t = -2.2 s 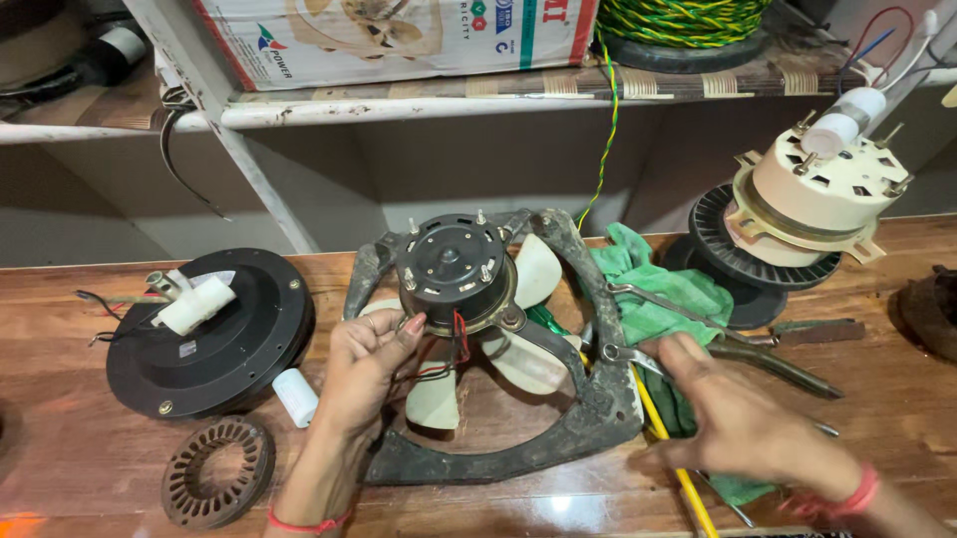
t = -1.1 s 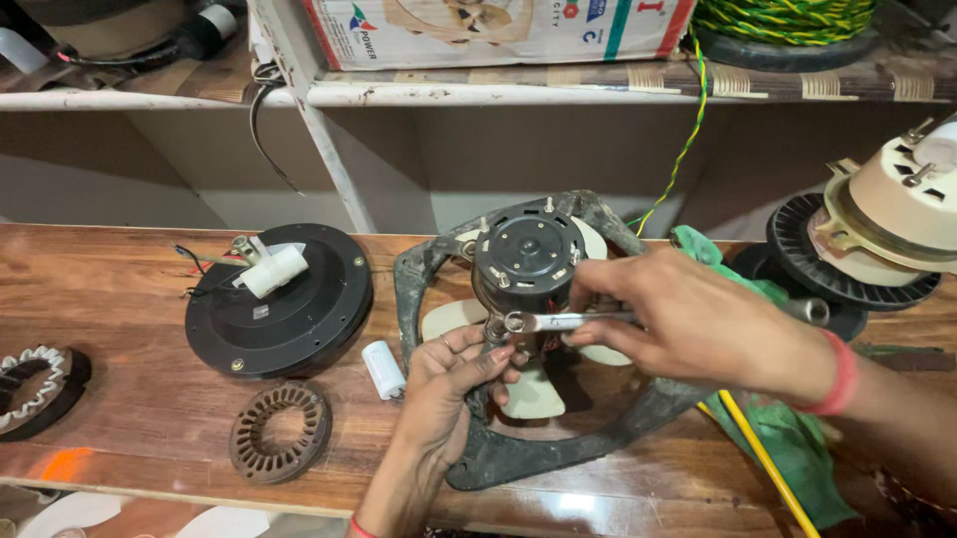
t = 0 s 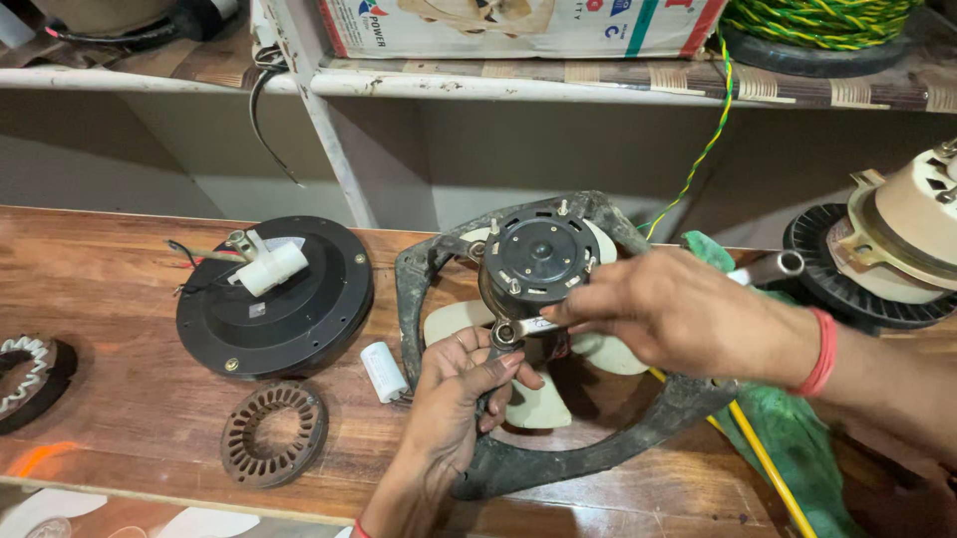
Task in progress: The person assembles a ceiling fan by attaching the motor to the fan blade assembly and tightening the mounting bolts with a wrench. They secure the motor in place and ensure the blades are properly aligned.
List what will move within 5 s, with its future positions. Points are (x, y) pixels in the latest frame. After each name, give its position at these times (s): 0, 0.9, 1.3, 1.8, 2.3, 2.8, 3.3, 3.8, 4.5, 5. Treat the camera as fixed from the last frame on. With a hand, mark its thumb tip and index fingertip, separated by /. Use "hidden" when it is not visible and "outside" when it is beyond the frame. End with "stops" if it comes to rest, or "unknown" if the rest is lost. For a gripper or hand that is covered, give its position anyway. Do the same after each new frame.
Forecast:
silver ring wrench: (650, 299) (651, 409) (710, 366) (657, 323) (651, 318) (648, 311) (652, 364) (648, 396) (635, 423) (659, 390)
right hand: (594, 333)/(552, 318) (597, 389)/(556, 345) (636, 357)/(594, 312) (598, 343)/(553, 319) (616, 338)/(546, 313) (638, 361)/(529, 306) (622, 392)/(541, 321) (613, 412)/(543, 327) (597, 439)/(547, 338) (611, 393)/(555, 336)

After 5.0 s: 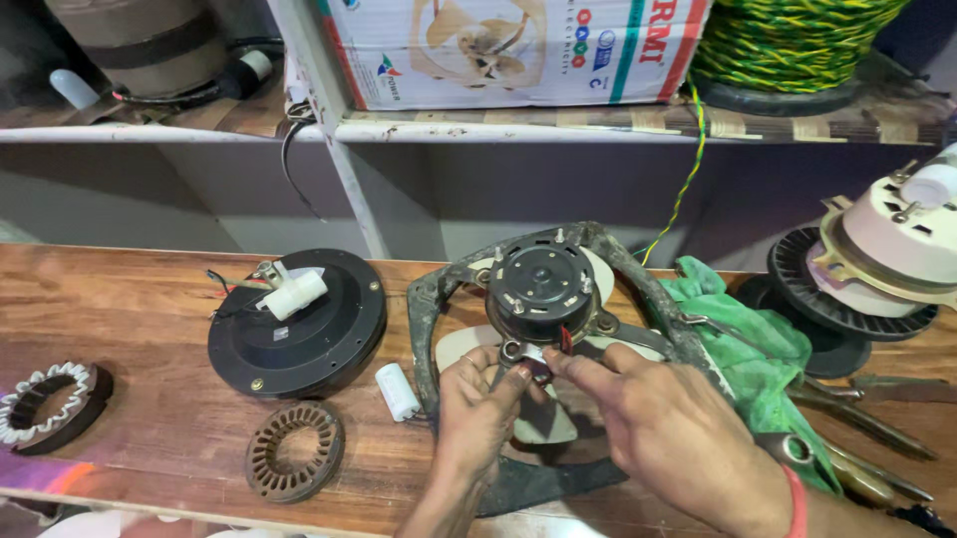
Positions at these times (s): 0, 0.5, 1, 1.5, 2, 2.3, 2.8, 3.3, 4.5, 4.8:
silver ring wrench: (650, 400) (650, 360) (642, 333) (654, 387) (650, 422) (650, 403) (648, 399) (721, 249) (696, 228) (692, 247)
left hand: (528, 367)/(530, 358) (531, 363)/(531, 355) (530, 364)/(532, 358) (530, 371)/(532, 360) (531, 366)/(534, 358) (494, 364)/(486, 338) (459, 306)/(461, 294) (461, 280)/(464, 288) (548, 246)/(560, 234) (527, 206)/(534, 187)
right hand: (608, 406)/(555, 354) (597, 368)/(557, 339) (606, 356)/(548, 341) (599, 391)/(558, 358) (597, 417)/(555, 356) (605, 406)/(560, 359) (597, 402)/(574, 372) (663, 237)/(659, 214) (637, 243)/(622, 228) (635, 255)/(624, 244)

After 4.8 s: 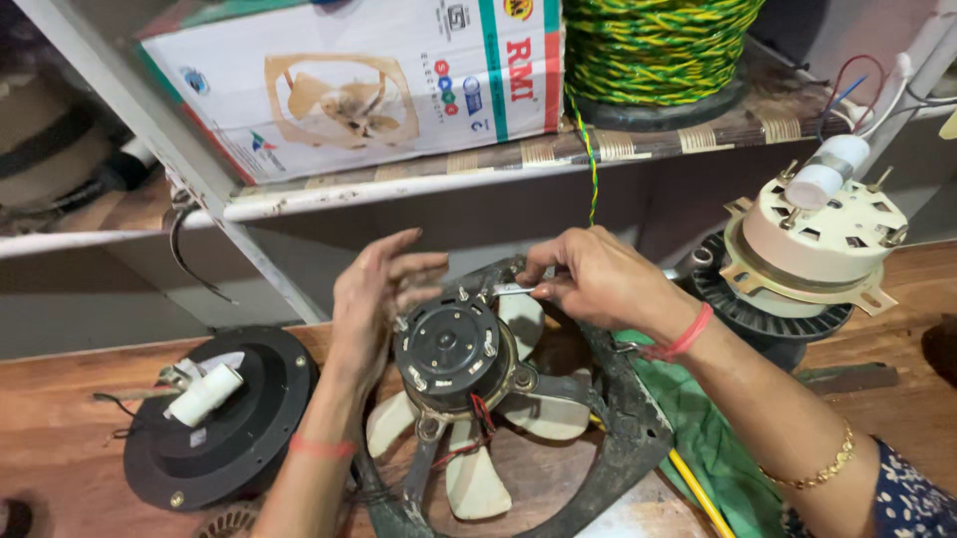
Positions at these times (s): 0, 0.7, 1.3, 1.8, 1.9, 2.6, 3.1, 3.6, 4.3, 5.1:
silver ring wrench: (592, 275) (572, 373) (582, 354) (582, 347) (590, 335) (562, 241) (582, 241) (594, 256) (578, 241) (623, 349)
left hand: (406, 269)/(427, 237) (485, 370)/(423, 266) (496, 400)/(417, 269) (492, 398)/(415, 277) (489, 399)/(417, 280) (483, 400)/(418, 285) (477, 422)/(416, 278) (472, 425)/(429, 279) (468, 421)/(437, 284) (470, 420)/(433, 285)
right hand: (538, 292)/(527, 281) (522, 353)/(525, 319) (540, 355)/(533, 324) (540, 339)/(539, 324) (537, 324)/(540, 312) (538, 264)/(533, 247) (556, 273)/(557, 255) (561, 280)/(568, 269) (556, 280)/(560, 266) (566, 344)/(555, 322)

